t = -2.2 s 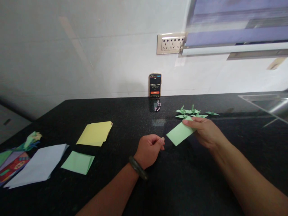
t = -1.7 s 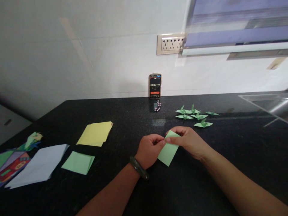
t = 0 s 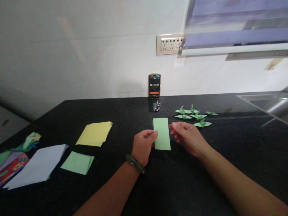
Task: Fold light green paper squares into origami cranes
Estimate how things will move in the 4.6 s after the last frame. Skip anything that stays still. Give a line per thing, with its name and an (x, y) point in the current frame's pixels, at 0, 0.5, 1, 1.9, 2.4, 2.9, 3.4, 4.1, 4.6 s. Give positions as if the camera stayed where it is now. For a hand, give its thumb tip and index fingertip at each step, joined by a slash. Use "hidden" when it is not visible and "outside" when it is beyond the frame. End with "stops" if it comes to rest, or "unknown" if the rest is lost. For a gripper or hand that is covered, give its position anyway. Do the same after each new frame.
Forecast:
light green origami paper: (162, 134) (167, 141) (165, 138) (167, 134) (167, 134) (168, 134) stops
left hand: (159, 131)/(159, 133) (160, 134)/(159, 134) (166, 135)/(167, 139) (166, 138)/(165, 143) (166, 138)/(166, 143) (164, 136)/(164, 142) (165, 139)/(166, 142) (167, 140)/(166, 143) (167, 141)/(167, 144)
right hand: (171, 125)/(171, 130) (168, 133)/(166, 132) (171, 133)/(164, 136) (166, 131)/(169, 134) (166, 133)/(170, 135) (166, 133)/(170, 136) (165, 136)/(166, 141) (165, 137)/(166, 140) (165, 138)/(167, 141)

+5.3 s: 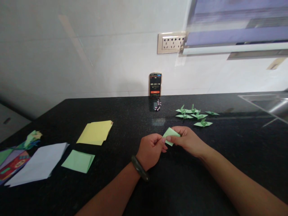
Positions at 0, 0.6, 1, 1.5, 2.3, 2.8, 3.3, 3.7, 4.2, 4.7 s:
light green origami paper: (171, 136) (173, 144) (174, 141) (173, 145) (168, 145) (165, 137) (170, 146) (169, 143) (159, 135) (168, 133)
left hand: (166, 138)/(167, 145) (168, 143)/(167, 153) (167, 142)/(167, 153) (168, 141)/(168, 147) (164, 138)/(165, 145) (161, 134)/(163, 138) (166, 140)/(167, 146) (165, 137)/(166, 143) (154, 128)/(156, 133) (168, 138)/(166, 140)
right hand: (166, 138)/(169, 141) (168, 138)/(170, 141) (177, 122)/(175, 128) (168, 134)/(170, 139) (167, 135)/(170, 140) (174, 126)/(176, 135) (167, 132)/(168, 139) (166, 134)/(168, 141) (170, 128)/(173, 136) (170, 127)/(172, 132)

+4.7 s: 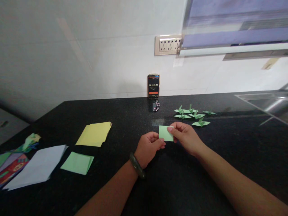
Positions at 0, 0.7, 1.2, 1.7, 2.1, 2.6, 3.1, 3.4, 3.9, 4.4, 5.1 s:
light green origami paper: (166, 133) (160, 131) (160, 129) (160, 129) (158, 127) (166, 130) (158, 129) (154, 130) (158, 130) (158, 129) (159, 132)
left hand: (166, 138)/(164, 140) (161, 132)/(163, 138) (161, 135)/(159, 143) (157, 130)/(159, 136) (154, 128)/(156, 133) (166, 137)/(164, 131) (158, 130)/(159, 137) (156, 129)/(156, 135) (157, 129)/(160, 132) (163, 135)/(165, 133) (169, 141)/(168, 138)
right hand: (167, 127)/(170, 132) (165, 131)/(168, 138) (165, 133)/(171, 140) (168, 128)/(167, 138) (165, 130)/(165, 137) (166, 131)/(170, 136) (163, 135)/(164, 139) (169, 140)/(167, 119) (168, 138)/(161, 137) (168, 131)/(166, 133) (168, 131)/(168, 134)

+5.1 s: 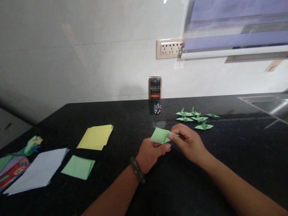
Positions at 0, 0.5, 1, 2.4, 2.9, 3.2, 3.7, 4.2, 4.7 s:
light green origami paper: (162, 136) (161, 135) (162, 136) (162, 136) (160, 138) (159, 138) (159, 135) (152, 131) (155, 136)
left hand: (172, 145)/(170, 142) (169, 142)/(170, 146) (170, 142)/(170, 146) (170, 143)/(171, 148) (169, 142)/(168, 142) (170, 142)/(169, 142) (166, 139)/(166, 141) (158, 134)/(157, 136) (169, 142)/(169, 143)
right hand: (170, 135)/(171, 138) (168, 135)/(168, 131) (168, 135)/(170, 137) (169, 133)/(171, 136) (166, 137)/(169, 139) (167, 136)/(168, 140) (163, 140)/(168, 143) (178, 124)/(177, 127) (165, 138)/(167, 144)

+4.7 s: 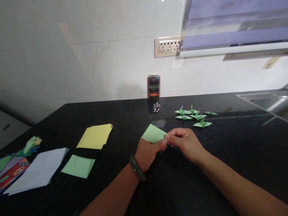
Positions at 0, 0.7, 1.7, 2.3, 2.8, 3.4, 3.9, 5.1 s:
light green origami paper: (154, 134) (156, 131) (163, 134) (158, 134) (162, 132) (161, 132) (163, 132) (161, 134)
left hand: (168, 139)/(168, 141) (167, 138)/(170, 138) (160, 135)/(156, 130) (157, 130)/(158, 137) (163, 139)/(165, 130) (167, 141)/(168, 133) (168, 142)/(170, 136) (169, 140)/(170, 143)
right hand: (164, 136)/(166, 141) (168, 139)/(165, 139) (167, 133)/(168, 125) (169, 143)/(161, 138) (172, 137)/(164, 139) (168, 133)/(167, 135) (168, 132)/(169, 134) (166, 134)/(167, 136)

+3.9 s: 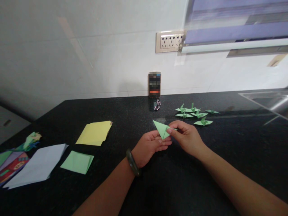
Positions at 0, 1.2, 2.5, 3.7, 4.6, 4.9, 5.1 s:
light green origami paper: (162, 130) (161, 131) (164, 133) (164, 131) (171, 141) (172, 141) (171, 139)
left hand: (168, 140)/(170, 134) (169, 138)/(169, 141) (169, 140)/(167, 146) (168, 139)/(168, 142) (166, 136)/(163, 145) (167, 139)/(165, 146) (167, 139)/(166, 146)
right hand: (168, 129)/(169, 132) (166, 132)/(167, 133) (168, 131)/(169, 134) (166, 134)/(169, 138) (167, 131)/(167, 130) (163, 136)/(165, 136) (165, 131)/(167, 134)

